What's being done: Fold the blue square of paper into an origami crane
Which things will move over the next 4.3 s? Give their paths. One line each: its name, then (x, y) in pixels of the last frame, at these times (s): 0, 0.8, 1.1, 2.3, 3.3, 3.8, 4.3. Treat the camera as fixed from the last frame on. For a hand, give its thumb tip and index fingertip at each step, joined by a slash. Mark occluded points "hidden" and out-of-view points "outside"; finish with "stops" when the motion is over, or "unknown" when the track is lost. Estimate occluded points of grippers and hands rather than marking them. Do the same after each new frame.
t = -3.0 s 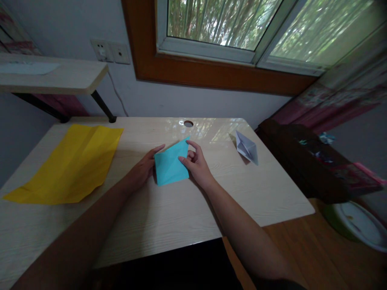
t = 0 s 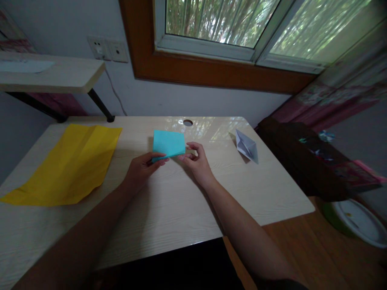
blue origami paper: (169, 145) (175, 148) (177, 150) (172, 152) stops
left hand: (165, 162)/(165, 157) (167, 167)/(169, 163) (168, 169)/(168, 160) (172, 174)/(171, 164) (171, 170)/(168, 156) stops

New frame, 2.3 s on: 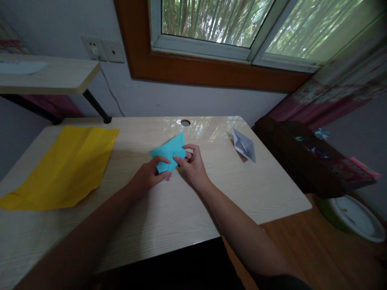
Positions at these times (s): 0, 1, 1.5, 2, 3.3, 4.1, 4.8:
blue origami paper: (170, 152) (168, 152) (169, 152) (168, 155) (174, 150) stops
left hand: (170, 175)/(168, 164) (168, 170)/(166, 157) (170, 173)/(169, 158) (169, 172)/(168, 157) (164, 167)/(164, 162) (165, 167)/(164, 163) (168, 172)/(164, 164)
right hand: (175, 157)/(185, 149) (183, 151)/(187, 143) (183, 152)/(188, 144) (171, 164)/(180, 145) unknown

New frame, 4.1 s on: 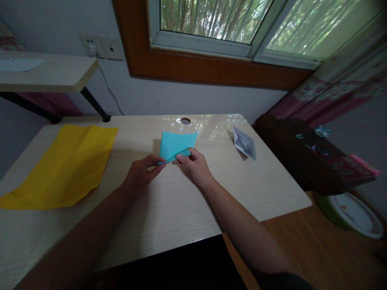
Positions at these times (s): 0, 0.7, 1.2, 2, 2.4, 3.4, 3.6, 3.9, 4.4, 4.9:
blue origami paper: (177, 146) (176, 149) (171, 151) (171, 152) (173, 154) (170, 161) (168, 163) (167, 164) (165, 158) (164, 158)
left hand: (165, 166)/(164, 162) (168, 170)/(164, 163) (170, 171)/(168, 154) (170, 168)/(168, 154) (161, 159)/(155, 141) (162, 174)/(164, 164) (161, 174)/(164, 166) (162, 177)/(167, 173) (165, 173)/(166, 170) (161, 159)/(155, 160)
right hand: (176, 156)/(181, 160) (178, 154)/(189, 146) (177, 155)/(185, 143) (178, 154)/(188, 141) (176, 155)/(186, 140) (173, 164)/(176, 145) unknown

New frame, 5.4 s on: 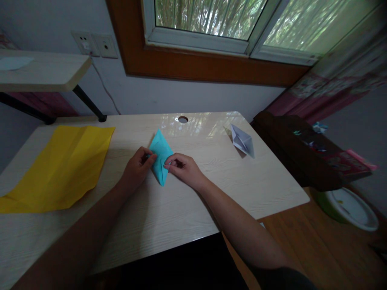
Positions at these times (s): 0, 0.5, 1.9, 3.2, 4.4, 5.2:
blue origami paper: (161, 157) (161, 156) (159, 152) (165, 158) (174, 160) (176, 160)
left hand: (156, 156)/(152, 158) (159, 161)/(152, 161) (156, 157)/(150, 147) (160, 165)/(161, 150) (168, 181)/(173, 170) (162, 178)/(172, 174)
right hand: (165, 167)/(166, 166) (167, 166)/(168, 163) (165, 170)/(167, 164) (170, 171)/(167, 164) (176, 158)/(175, 149) (180, 157)/(177, 149)

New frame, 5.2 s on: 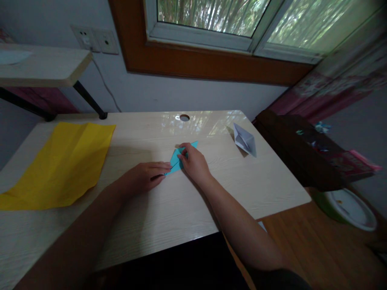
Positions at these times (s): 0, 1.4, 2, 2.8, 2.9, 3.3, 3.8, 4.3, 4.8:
left hand: (163, 177)/(173, 173) (172, 186)/(180, 182) (168, 180)/(176, 176) (171, 179)/(175, 166) (171, 179)/(175, 166) (172, 179)/(175, 165) (172, 178)/(175, 164) (172, 181)/(175, 163) (172, 181)/(175, 163)
right hand: (181, 156)/(179, 148) (177, 159)/(177, 159) (179, 169)/(180, 166) (176, 171)/(179, 162) (177, 172)/(179, 163) (177, 176)/(179, 170) (175, 176)/(178, 172) (179, 166)/(176, 155) (178, 165)/(178, 157)

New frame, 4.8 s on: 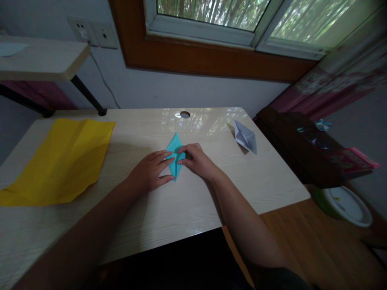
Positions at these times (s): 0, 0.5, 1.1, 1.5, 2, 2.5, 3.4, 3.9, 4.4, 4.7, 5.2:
left hand: (172, 178)/(176, 160) (173, 178)/(176, 159) (172, 176)/(175, 166) (172, 178)/(180, 170) (173, 180)/(180, 172) (173, 179)/(180, 171) (169, 179)/(179, 175) (165, 173)/(177, 172) (165, 174)/(177, 174) (166, 174)/(177, 174) (168, 176)/(177, 173)
right hand: (178, 162)/(178, 154) (177, 159)/(177, 154) (177, 156)/(177, 149) (180, 154)/(179, 150) (185, 151)/(186, 142) (184, 153)/(180, 146) (180, 154)/(176, 144) stops

